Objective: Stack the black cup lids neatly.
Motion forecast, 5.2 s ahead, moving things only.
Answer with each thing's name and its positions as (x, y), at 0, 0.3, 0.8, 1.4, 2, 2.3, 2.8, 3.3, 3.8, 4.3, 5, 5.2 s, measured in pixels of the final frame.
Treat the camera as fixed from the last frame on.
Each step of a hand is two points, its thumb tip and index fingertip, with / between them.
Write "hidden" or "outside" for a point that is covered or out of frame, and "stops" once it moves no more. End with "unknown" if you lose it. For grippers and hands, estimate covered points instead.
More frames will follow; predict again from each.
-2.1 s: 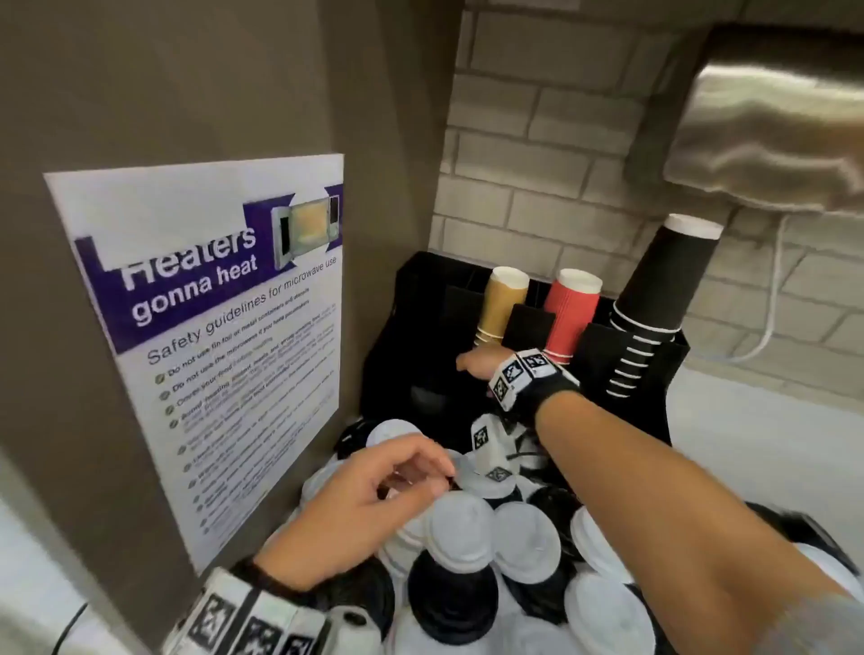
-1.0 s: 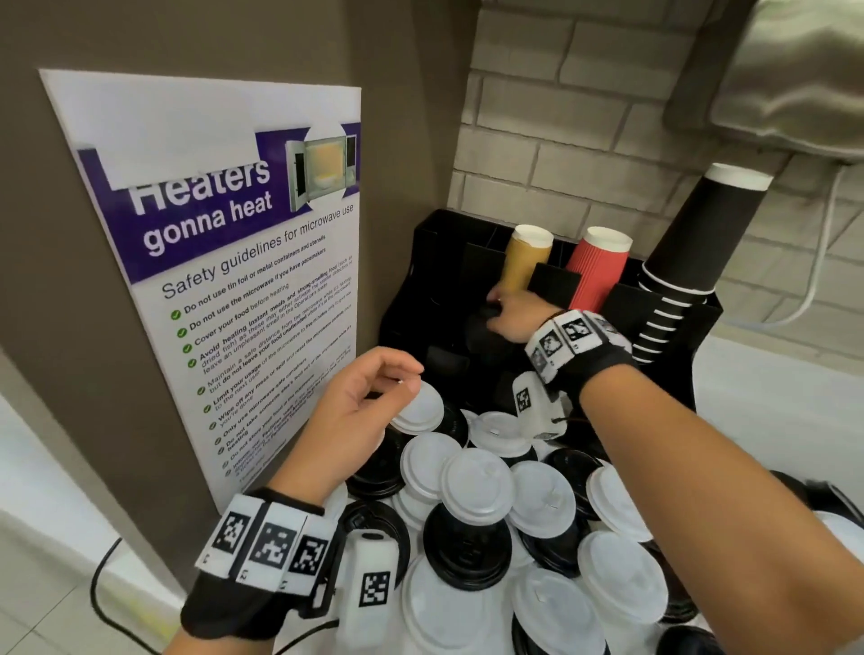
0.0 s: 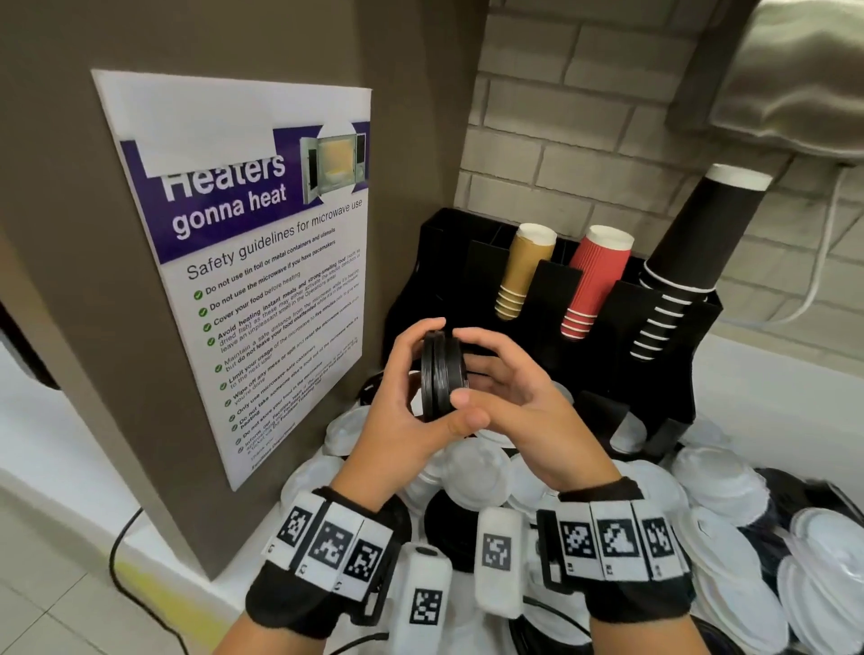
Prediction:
stack of black cup lids: (440, 374) (433, 379) (386, 327) (392, 310) (426, 384) (427, 385) (378, 373) (379, 383) (381, 395) (399, 401) (358, 391) (346, 393)
black cup lid: (393, 520) (393, 520) (382, 499) (370, 474) (449, 390) (445, 390) hidden hidden hidden hidden hidden hidden
black cup lid: (451, 529) (451, 529) (451, 529) (451, 529) (451, 529) (451, 529) (451, 529) (458, 539) (446, 379) (418, 399) hidden hidden
white cup lid: (477, 474) (477, 474) (477, 474) (477, 474) (477, 474) (477, 474) (455, 473) (446, 471) (436, 468) (436, 468) hidden hidden
left hand: (493, 411)/(451, 322) (497, 428)/(445, 327) (426, 357)/(409, 289) (440, 335)/(421, 260) (446, 355)/(448, 317) (433, 345)/(438, 315) (404, 354)/(390, 317) (401, 368)/(381, 327) (394, 356)/(387, 331) (396, 353)/(404, 326) (369, 361)/(365, 334) (363, 363)/(359, 339)
right hand: (452, 396)/(454, 332) (442, 399)/(444, 336) (395, 492)/(381, 463) (364, 528)/(363, 456) (449, 412)/(442, 333) (442, 418)/(439, 335) (447, 530)/(407, 466) (486, 547)/(422, 507) (445, 379)/(448, 336) (424, 423)/(409, 347) (357, 466)/(358, 414) (338, 472)/(339, 416)

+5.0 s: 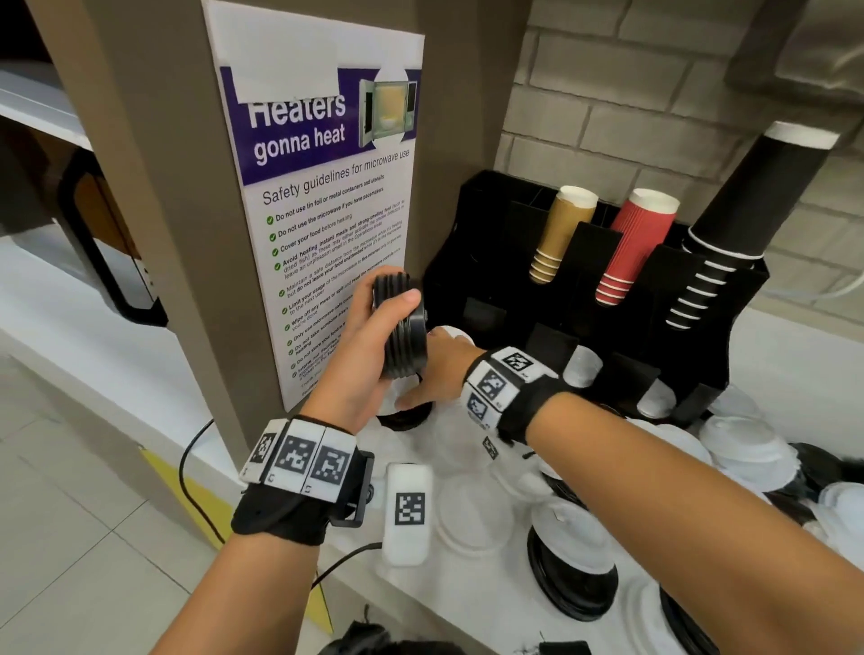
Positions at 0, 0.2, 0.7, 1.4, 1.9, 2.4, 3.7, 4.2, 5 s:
stack of black cup lids: (401, 325) (391, 325) (385, 319) (383, 322) (383, 322) (406, 347) (398, 324) (403, 307) (410, 310)
black cup lid: (406, 415) (406, 415) (406, 415) (390, 403) (388, 394) (439, 344) hidden hidden hidden
left hand: (413, 296)/(409, 275) (408, 296)/(404, 278) (398, 287)/(395, 267) (394, 294)/(393, 269) (395, 293)/(384, 265) (418, 314)/(421, 301) (408, 291)/(400, 276) (412, 273)/(403, 255) (422, 280)/(412, 263)
right hand: (393, 403)/(395, 359) (376, 409)/(377, 362) (476, 395)/(457, 347) (402, 413)/(381, 370) (394, 405)/(386, 363) (447, 344)/(443, 289) (420, 354)/(415, 326) (428, 352)/(428, 332) (446, 303)/(444, 250)

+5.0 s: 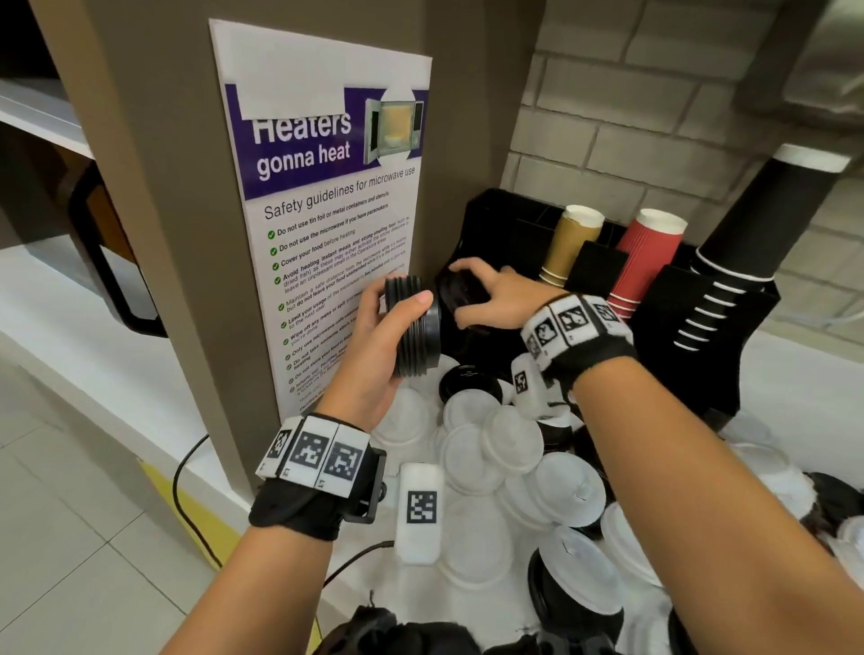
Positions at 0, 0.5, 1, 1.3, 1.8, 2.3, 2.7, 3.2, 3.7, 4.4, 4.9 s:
stack of black cup lids: (412, 327) (441, 348) (435, 345) (431, 339) (425, 338) (428, 342) (469, 365) (489, 379) (457, 375) (452, 364) (461, 370)
black cup lid: (460, 293) (467, 343) hidden hidden hidden hidden hidden hidden hidden hidden hidden
black cup lid: (468, 382) (468, 382) (468, 382) (468, 382) (467, 326) (466, 270) (527, 356) (525, 387) hidden hidden hidden
black cup lid: hidden hidden hidden hidden hidden hidden (545, 438) (545, 438) (545, 438) (535, 433) (546, 370)
left hand: (425, 296)/(415, 280) (452, 320)/(444, 300) (449, 320)/(438, 300) (442, 314)/(430, 296) (436, 313)/(425, 294) (438, 319)/(421, 299) (480, 349)/(472, 316) (502, 368)/(495, 327) (468, 359)/(457, 322) (462, 349)/(451, 313) (474, 353)/(465, 318)
right hand: (450, 320)/(449, 266) (463, 377)/(460, 295) (464, 347)/(471, 281) (445, 367)/(468, 361) (441, 395)/(458, 376) (449, 284)/(480, 255) (527, 359)/(524, 310) (513, 402)/(515, 334) (526, 413)/(546, 378) (500, 414)/(540, 402) (528, 349)/(543, 333)

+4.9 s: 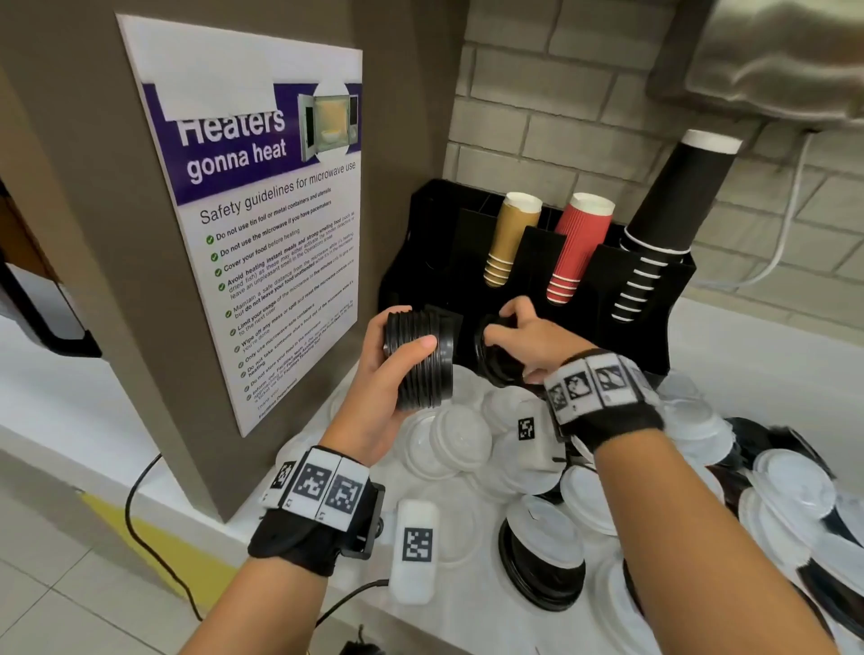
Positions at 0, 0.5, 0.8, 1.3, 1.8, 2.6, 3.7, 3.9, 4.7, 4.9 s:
stack of black cup lids: (419, 359) (442, 369) (446, 371) (423, 368) (436, 365) (424, 356) (447, 371) (463, 380) (451, 361) (434, 351)
black cup lid: (540, 575) (540, 575) (540, 575) (540, 575) (540, 575) (540, 575) (537, 425) (511, 375) hidden hidden
white cup lid: (544, 532) (544, 532) (544, 532) (544, 532) (551, 533) (543, 436) hidden hidden hidden hidden
left hand: (429, 342)/(418, 309) (454, 358)/(440, 318) (452, 359)/(443, 321) (419, 344)/(443, 343) (401, 338)/(455, 330) (393, 328)/(436, 321) (419, 339)/(464, 340) (441, 348)/(492, 350) (417, 332)/(467, 334) (398, 328)/(451, 327)
right hand: (480, 333)/(494, 317) (485, 387)/(473, 324) (478, 389)/(474, 327) (501, 491)/(477, 428) (528, 557)/(503, 480) (529, 465)/(512, 380) (543, 448)/(535, 379) (515, 390)/(514, 328) (499, 365)/(507, 344) (524, 491)/(526, 420)

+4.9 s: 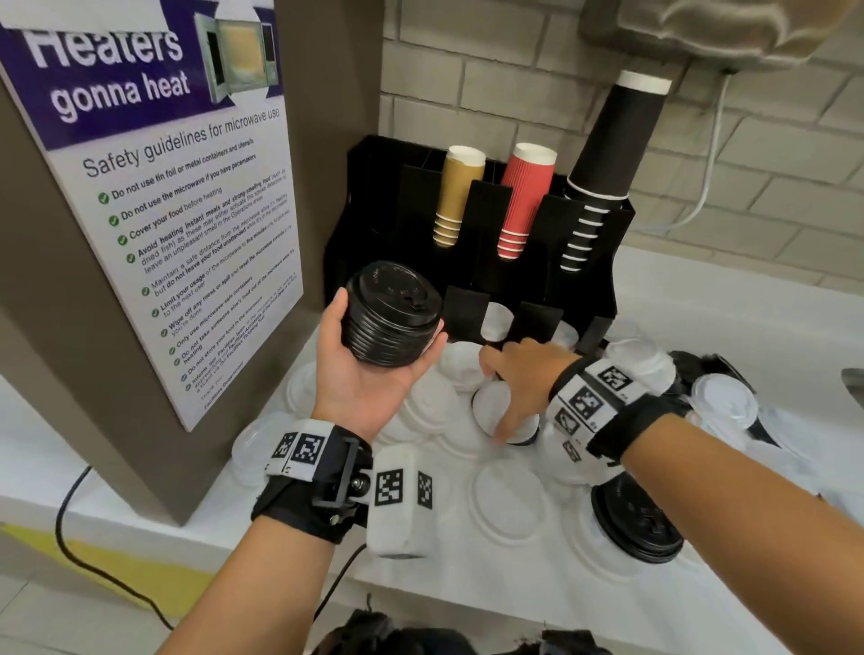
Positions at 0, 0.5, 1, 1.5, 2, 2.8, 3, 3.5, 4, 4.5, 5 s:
stack of black cup lids: (391, 315) (391, 314) (410, 315) (413, 313) (446, 327) (434, 318) (425, 322) (437, 321) (470, 342) (497, 351) (465, 343)
black cup lid: (513, 438) (513, 438) (505, 402) (542, 308) (565, 302) hidden hidden hidden hidden hidden hidden
white cup lid: (501, 409) (462, 348) hidden hidden hidden hidden hidden hidden hidden hidden hidden
black cup lid: (521, 371) (521, 371) (521, 371) (521, 371) (521, 371) (518, 371) (514, 371) (514, 317) (513, 309) (514, 322) hidden
left hand: (350, 293)/(406, 287) (353, 291)/(405, 284) (375, 295)/(425, 285) (373, 291)/(420, 280) (421, 295)/(449, 291) (398, 298)/(446, 290) (385, 298)/(437, 292) (396, 301)/(461, 297) (440, 308)/(495, 313) (453, 315)/(517, 327) (433, 318)/(487, 321)
right hand: (494, 444)/(489, 376) (475, 372)/(470, 306) (504, 433)/(470, 375) (492, 325)/(478, 259) (472, 329)/(448, 258) (505, 385)/(505, 338) (504, 389)/(497, 341) (501, 321)/(514, 285) (502, 309)/(488, 267) (502, 327)/(484, 279) (611, 418)/(603, 393)

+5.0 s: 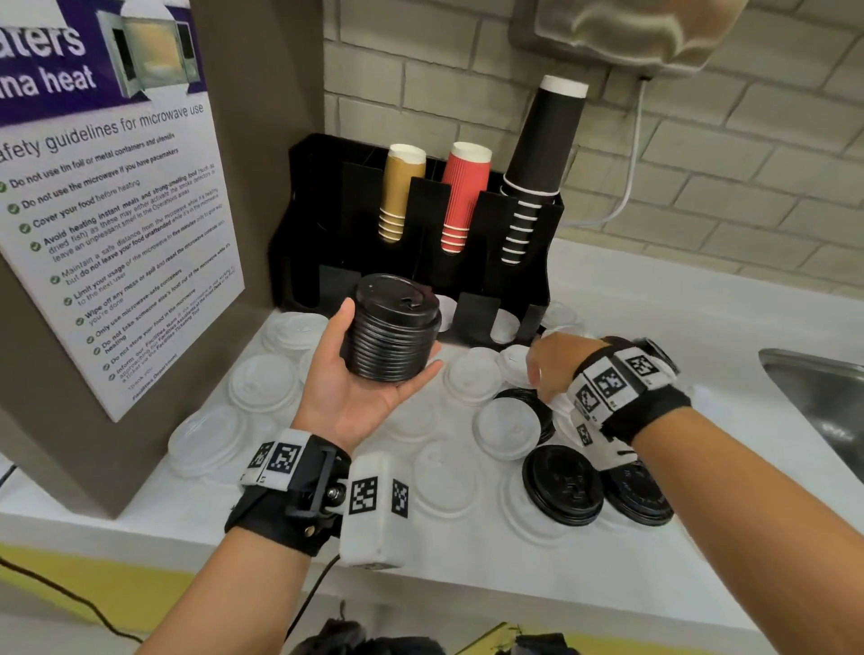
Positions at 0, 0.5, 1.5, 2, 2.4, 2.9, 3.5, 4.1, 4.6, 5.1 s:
stack of black cup lids: (391, 328) (391, 332) (405, 328) (425, 339) (441, 333) (438, 328) (448, 335) (446, 345) (467, 350) (467, 336)
black cup lid: (532, 409) (532, 409) (503, 306) (451, 306) (453, 304) hidden hidden hidden hidden hidden
white cup lid: (506, 427) (520, 365) hidden hidden hidden hidden hidden hidden hidden hidden
black cup lid: (563, 483) (563, 483) (563, 483) (563, 483) (563, 483) (563, 483) (548, 471) (531, 320) (490, 317) (483, 306)
left hand: (357, 305)/(414, 308) (358, 308)/(411, 311) (371, 303)/(429, 308) (401, 313)/(452, 320) (413, 309)/(465, 318) (411, 307)/(459, 312) (407, 307)/(471, 320) (411, 314)/(473, 324) (448, 318)/(489, 334) (446, 306)/(490, 322)
right hand: (540, 397)/(536, 376) (515, 426)/(502, 368) (500, 330)/(506, 276) (454, 318)/(441, 268) (454, 317)/(435, 274) (491, 315)/(488, 282) (563, 502)/(522, 442) (528, 331)/(541, 279) (497, 321)/(491, 296) (484, 315)/(483, 287)

